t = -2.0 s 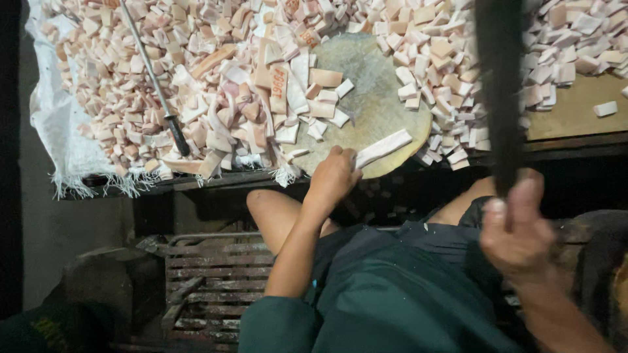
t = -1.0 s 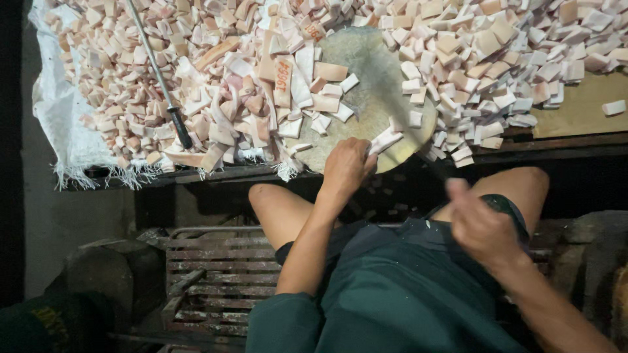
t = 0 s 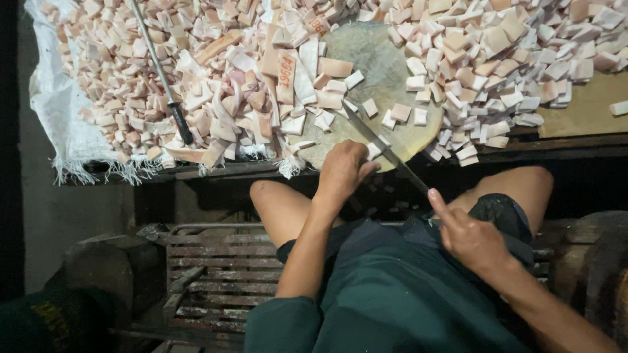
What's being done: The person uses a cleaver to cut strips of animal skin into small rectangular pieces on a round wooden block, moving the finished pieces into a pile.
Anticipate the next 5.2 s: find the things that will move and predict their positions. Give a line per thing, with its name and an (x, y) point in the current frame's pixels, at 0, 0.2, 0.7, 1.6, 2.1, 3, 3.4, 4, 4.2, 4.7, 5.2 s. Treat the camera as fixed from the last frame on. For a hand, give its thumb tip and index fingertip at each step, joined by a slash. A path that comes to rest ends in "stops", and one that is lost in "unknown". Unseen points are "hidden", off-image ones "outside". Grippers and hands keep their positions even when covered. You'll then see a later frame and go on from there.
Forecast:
long steel cleaver: (392, 157) (414, 147) (463, 68) (416, 56) (472, 17) outside (486, 10) (497, 8) outside outside outside
left hand: (376, 165)/(362, 158) (356, 159)/(346, 151) (348, 173)/(338, 162) (404, 160)/(389, 125) (448, 125)/(434, 91) (500, 62)/(486, 27) (456, 109)/(449, 75) (462, 113)/(452, 80) (478, 93)/(465, 58) (501, 47)/(490, 12) (510, 26)/outside
right hand: (451, 220)/(439, 187) (462, 225)/(458, 189) (507, 122)/(499, 94) (445, 125)/(473, 95) (466, 86)/(511, 54) outside (481, 129)/(544, 93) (479, 98)/(495, 70) (497, 63)/(511, 40) (508, 31)/outside outside

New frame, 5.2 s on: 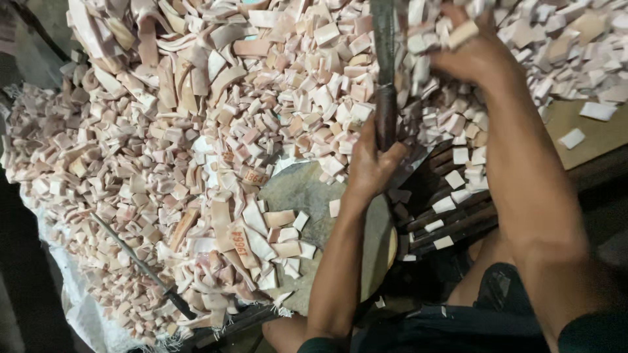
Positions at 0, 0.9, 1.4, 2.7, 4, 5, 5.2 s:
long steel cleaver: (385, 59) (309, 74) (303, 86) (366, 179) (436, 274) (410, 269) (400, 273)
pale skin strip: hidden hidden hidden (221, 209) (371, 284) (369, 275) (372, 273)
left hand: (403, 145)/(381, 108) (349, 159)/(331, 132) (342, 172)/(323, 147) (237, 219)/(213, 219) (368, 306)/(357, 292) (372, 289)/(361, 279) (375, 287)/(362, 278)
right hand: (440, 71)/(449, 4) (344, 129)/(346, 107) (353, 137)/(341, 120) (392, 241)/(391, 232) outside/(506, 341) outside/(486, 339) (467, 335)/(452, 314)

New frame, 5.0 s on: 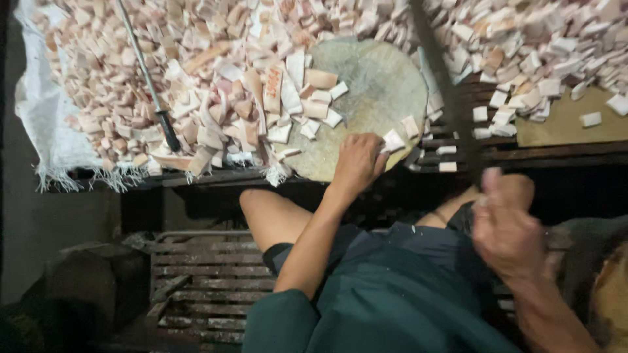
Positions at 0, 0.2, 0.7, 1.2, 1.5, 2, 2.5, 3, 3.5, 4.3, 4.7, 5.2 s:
long steel cleaver: (452, 113) (437, 120) (406, 137) (433, 128) (411, 135) (453, 117) (448, 120) (471, 131) (476, 115) (421, 136) (430, 136) (480, 123)
pale skin strip: (391, 142) (394, 140) (377, 145) (383, 140) (376, 148) hidden hidden hidden hidden hidden hidden hidden
short pale skin strip: (314, 109) (314, 109) (314, 109) (314, 109) (314, 109) (317, 104) (320, 99) (370, 101) (383, 141) (382, 140) hidden hidden
long tan and white skin strip: (320, 78) (320, 78) (320, 78) (320, 78) (320, 78) (320, 78) (320, 78) (320, 78) (320, 78) (320, 78) (327, 73) (396, 82)
left hand: (387, 156)/(381, 144) (390, 154)/(383, 142) (369, 166)/(363, 152) (379, 157)/(370, 146) (372, 157)/(361, 139) (308, 114)/(310, 88) (323, 94)/(322, 89) (370, 101)/(361, 90) (376, 156)/(368, 142) (343, 127)/(343, 105) (326, 77)/(332, 69) (367, 119)/(369, 102)
right hand: (483, 205)/(493, 176) (457, 203)/(459, 173) (444, 205)/(436, 178) (457, 207)/(455, 192) (451, 212)/(456, 179) (475, 182)/(481, 152) (465, 183)/(474, 155) (472, 196)/(490, 163) (471, 208)/(476, 201) (458, 219)/(459, 185) (468, 205)/(465, 175) (484, 198)/(496, 167)

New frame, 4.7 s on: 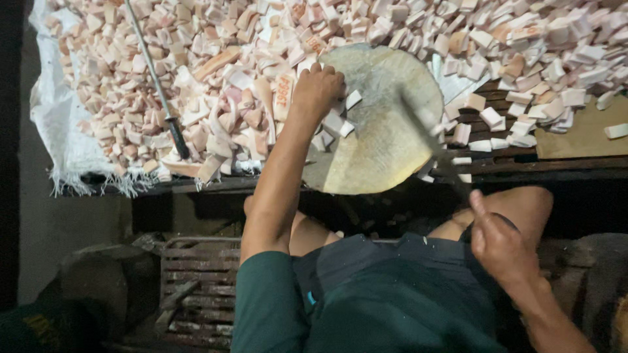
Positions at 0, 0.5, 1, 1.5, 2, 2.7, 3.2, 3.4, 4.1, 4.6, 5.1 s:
long steel cleaver: (437, 152) (491, 140) (484, 122) (433, 151) (407, 157) (415, 165) (469, 142) (476, 132) (452, 154) (407, 179) (401, 116)
long tan and white skin strip: (334, 86) (403, 98) (396, 157) (396, 157) (392, 155) hidden hidden hidden hidden hidden hidden
narrow white skin strip: (338, 124) (338, 124) (338, 124) (338, 124) (338, 124) (339, 123) (385, 141) (402, 150) (401, 150) (395, 152) hidden
left hand: (333, 90)/(339, 83) (373, 134)/(375, 118) (372, 181)/(374, 162) (380, 173)/(375, 165) (383, 172)/(378, 162) (325, 128)/(335, 110) (372, 152)/(362, 140) (394, 166)/(381, 155) (396, 164)/(383, 154) (343, 151)/(334, 140) (265, 131)/(244, 114)
right hand: (475, 223)/(473, 193) (492, 216)/(505, 185) (496, 221)/(499, 212) (463, 221)/(458, 194) (461, 228)/(454, 199) (463, 245)/(462, 209) (488, 206)/(493, 180) (498, 215)/(509, 188) (478, 233)/(480, 222) (467, 243)/(460, 215) (422, 156)/(430, 127)

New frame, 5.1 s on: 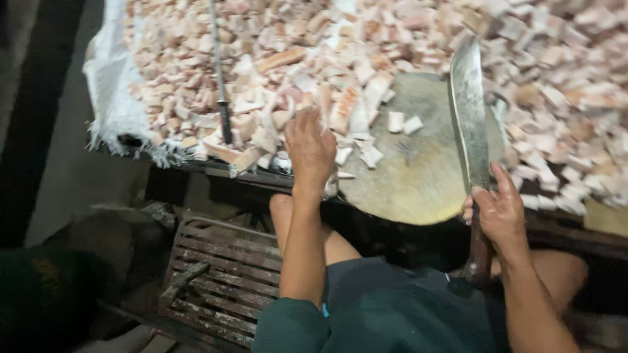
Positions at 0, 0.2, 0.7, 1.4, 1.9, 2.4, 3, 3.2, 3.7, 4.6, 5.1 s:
long steel cleaver: (474, 152) (446, 121) hidden hidden hidden hidden hidden hidden (332, 70) stops
handful of pink skin strips: hidden hidden hidden (248, 127) (246, 134) (218, 126) (241, 109) (239, 92) (264, 52) (339, 81) (339, 81)
left hand: (329, 133)/(315, 113) (259, 135)/(243, 110) (240, 103)/(234, 82) (240, 133)/(237, 116) (245, 136)/(229, 127) (234, 129)/(213, 135) (258, 108)/(249, 109) (255, 102)/(222, 93) (275, 88)/(243, 47) (272, 112)/(256, 98) (252, 126)/(222, 125)
right hand: (478, 195)/(491, 168) (468, 170)/(483, 151) (273, 52)/(264, 45) (248, 50)/(251, 42) (239, 64)/(235, 45) (240, 20)/(226, 1) (246, 96)/(241, 68) (247, 94)/(242, 76) (274, 73)/(272, 27) (271, 64)/(267, 42) (252, 77)/(251, 69)

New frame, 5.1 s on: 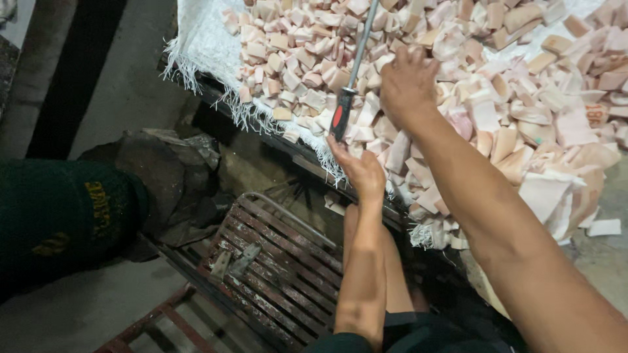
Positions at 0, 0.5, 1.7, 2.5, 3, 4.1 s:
bunch of curled skin strips: hidden (363, 147) (496, 161) (580, 202) stops
left hand: (365, 150)/(327, 136) (351, 144)/(324, 127) (470, 172)/(474, 167) (402, 183)/(395, 163) (389, 153)/(376, 140) (415, 99)/(391, 82)
right hand: (389, 83)/(390, 71) (369, 124)/(353, 120) (501, 190)/(529, 153) (482, 214)/(483, 193) (374, 114)/(374, 103) (480, 44)/(473, 36)

